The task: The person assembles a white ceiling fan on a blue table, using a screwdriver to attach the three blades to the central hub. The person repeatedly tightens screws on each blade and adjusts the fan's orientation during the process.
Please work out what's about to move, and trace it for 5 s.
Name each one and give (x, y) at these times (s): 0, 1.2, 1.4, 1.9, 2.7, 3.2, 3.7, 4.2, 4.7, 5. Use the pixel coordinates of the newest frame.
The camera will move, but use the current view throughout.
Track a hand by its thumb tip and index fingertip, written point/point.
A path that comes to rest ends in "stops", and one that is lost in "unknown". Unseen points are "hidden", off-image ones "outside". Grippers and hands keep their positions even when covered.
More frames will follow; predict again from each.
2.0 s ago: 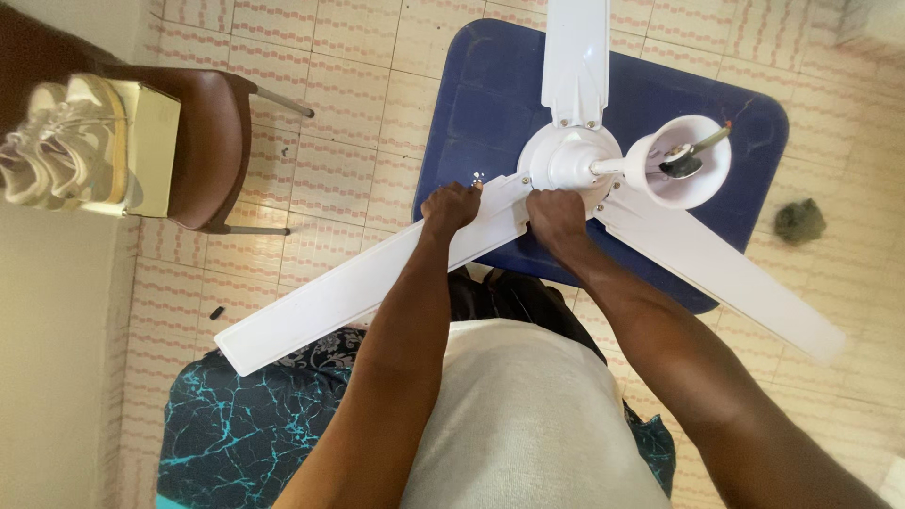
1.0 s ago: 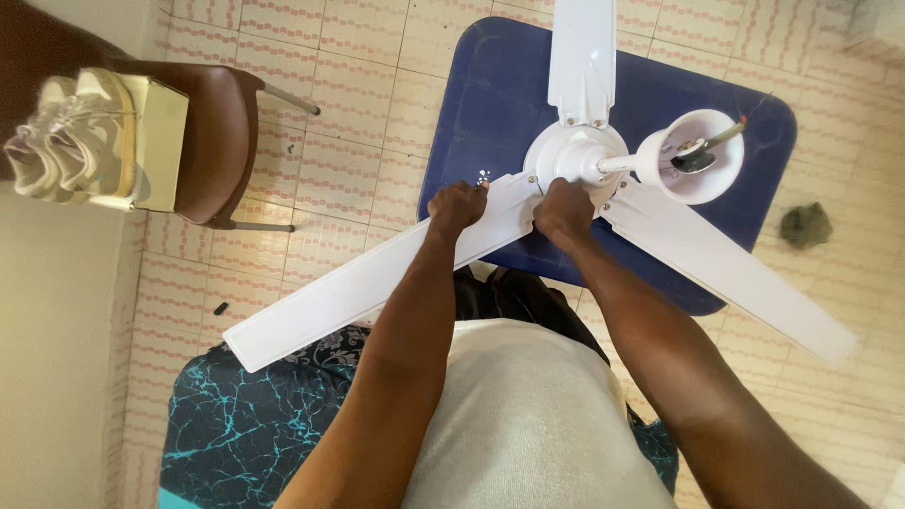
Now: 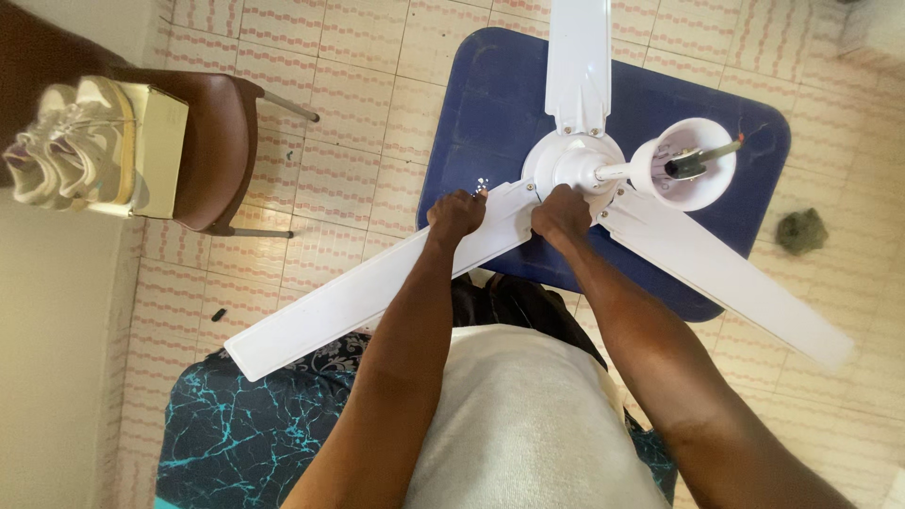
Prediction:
right hand: (543, 214)/(551, 211) (543, 193)/(549, 194) (542, 193)/(547, 192) (529, 177)/(531, 163) (528, 181)/(557, 178) (535, 195)/(542, 174) (528, 191)/(551, 185) (530, 184)/(543, 166) (538, 189)/(540, 188) (537, 199)/(540, 204)

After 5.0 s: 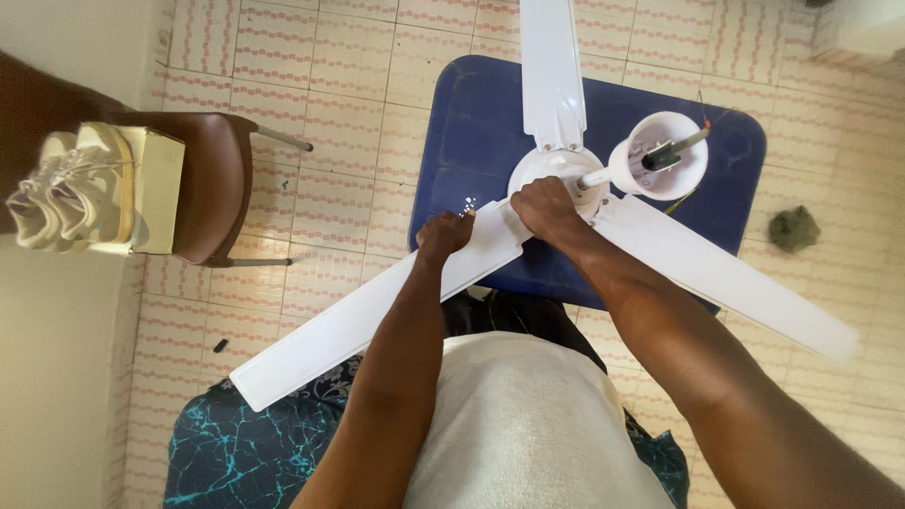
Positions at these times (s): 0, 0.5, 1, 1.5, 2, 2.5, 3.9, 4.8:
white three-blade ceiling fan: (560, 185) (558, 186) (558, 186) (554, 186) (540, 190) (551, 190) (626, 233) (661, 219)
yellow and black handled screwdriver: hidden hidden (538, 216) (582, 271) (619, 279) (629, 303) (695, 352) (790, 317)
left hand: (470, 210)/(449, 221) (468, 209)/(448, 221) (470, 209)/(452, 221) (463, 214)/(453, 221) (449, 235)/(436, 232) (454, 309)/(434, 307) (645, 409)/(615, 407) (746, 344)/(743, 352)
right hand: (524, 206)/(527, 211) (522, 212)/(525, 208) (534, 221)/(537, 210) (583, 257)/(585, 258) (626, 246)/(623, 255) (617, 282)/(612, 281) (684, 361)/(677, 353) (792, 324)/(794, 322)

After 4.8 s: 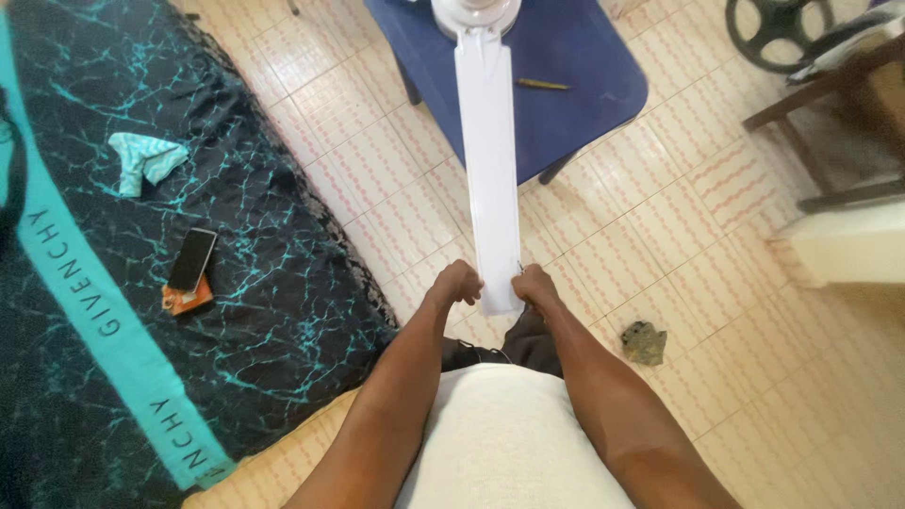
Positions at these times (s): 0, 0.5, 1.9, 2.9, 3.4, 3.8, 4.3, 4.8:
white three-blade ceiling fan: (477, 11) (458, 31) outside (455, 25) (441, 14) (443, 12) stops
yellow and black handled screwdriver: (522, 276) (607, 269) (423, 148) (427, 62) (430, 47) (430, 46) (432, 46) (429, 39)
left hand: (481, 282)/(475, 292) (578, 285)/(569, 304) (384, 153)/(385, 153) (355, 50)/(345, 54) (350, 50)/(336, 70) (352, 39)/(341, 56) stops
right hand: (518, 279)/(522, 288) (605, 270)/(604, 268) (415, 150)/(421, 148) (420, 61)/(427, 61) (423, 44)/(429, 46) (421, 43)/(427, 47) (430, 43)/(439, 48) (430, 50)/(435, 58)

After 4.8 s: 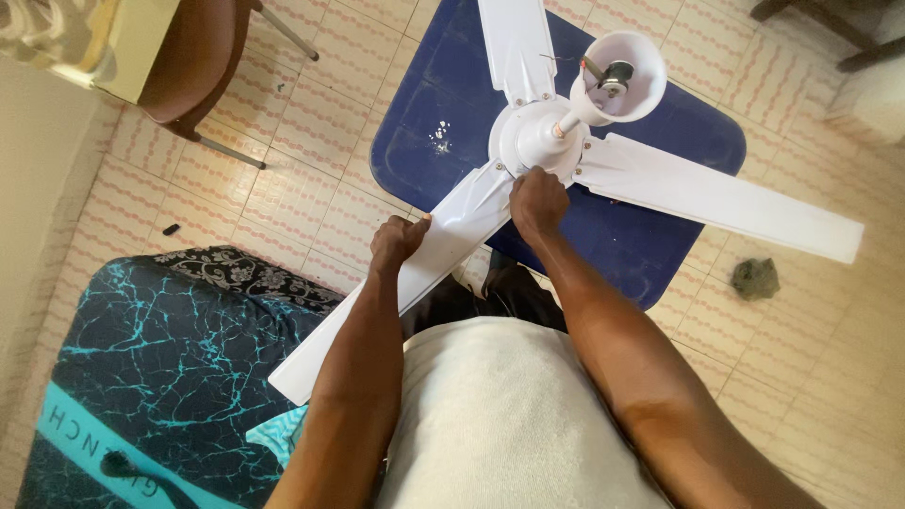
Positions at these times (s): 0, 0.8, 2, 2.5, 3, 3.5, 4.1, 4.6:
left hand: (430, 219)/(413, 234) (430, 219)/(404, 230) (422, 232)/(416, 230) (410, 188)/(383, 195) (402, 144)/(368, 148) (418, 132)/(382, 130) stops
right hand: (522, 182)/(530, 185) (519, 173)/(535, 167) (507, 187)/(527, 183) (501, 173)/(523, 167) (504, 167)/(504, 150) (509, 157)/(519, 156) (495, 154)/(494, 158) (489, 165)/(487, 169)

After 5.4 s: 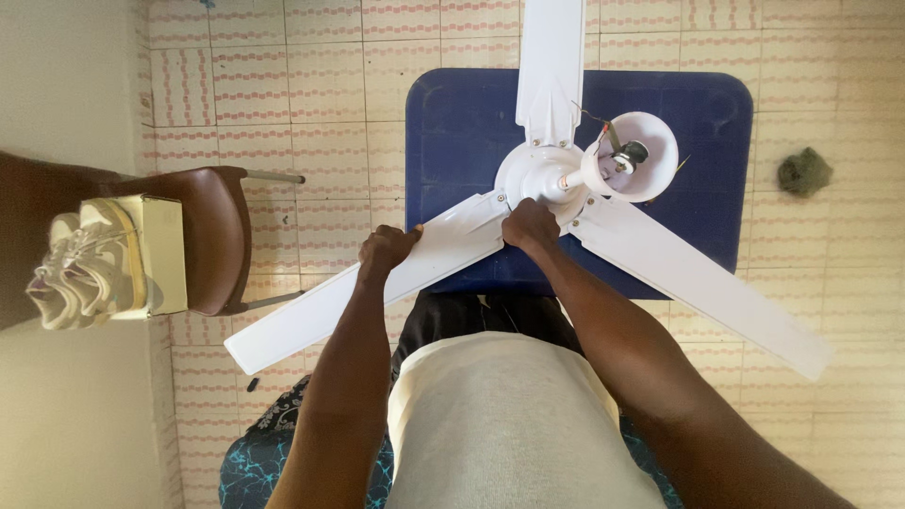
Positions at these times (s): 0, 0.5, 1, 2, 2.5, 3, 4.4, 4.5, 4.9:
yellow and black handled screwdriver: hidden (525, 230) (519, 210) hidden hidden hidden (502, 208) (500, 223) hidden
left hand: (421, 226)/(392, 241) (424, 230)/(391, 242) (436, 250)/(417, 266) (435, 250)/(412, 266) (432, 247)/(404, 264) stops
right hand: (514, 222)/(521, 220) (524, 222)/(527, 220) (519, 214)/(525, 208) (511, 203)/(508, 187) (499, 200)/(500, 185) (493, 191)/(517, 195) (497, 209)/(517, 202) (503, 219)/(515, 204) (509, 207)/(518, 203)

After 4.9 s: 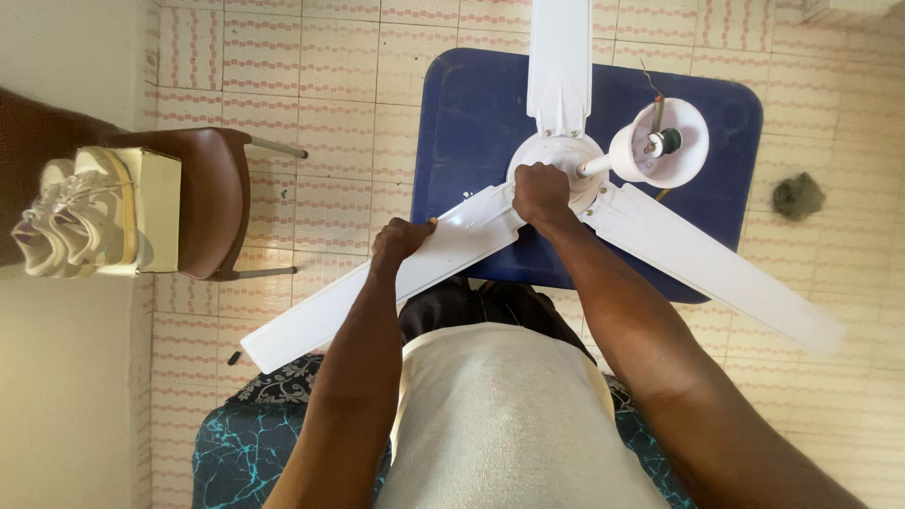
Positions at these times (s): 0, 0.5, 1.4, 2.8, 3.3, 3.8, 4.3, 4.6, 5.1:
white three-blade ceiling fan: (559, 175) (557, 176) (554, 176) (563, 176) (548, 179) (548, 176) (541, 186) (537, 190) (541, 181)
yellow and black handled screwdriver: hidden hidden hidden (534, 193) (567, 261) (597, 274) (648, 220) (633, 225) (639, 221)
left hand: (436, 224)/(406, 237) (436, 224)/(407, 239) (434, 225)/(409, 246) (445, 231)/(430, 242) (513, 196)/(486, 193) (509, 189)/(490, 186) (526, 215)/(492, 177) (552, 231)/(502, 183) (556, 228)/(508, 182)
right hand: (518, 190)/(528, 187) (519, 196)/(520, 201) (506, 198)/(507, 204) (527, 191)/(530, 196) (554, 255)/(558, 255) (586, 262)/(589, 262) (642, 226)/(652, 212) (626, 228)/(633, 228) (630, 227)/(639, 225)

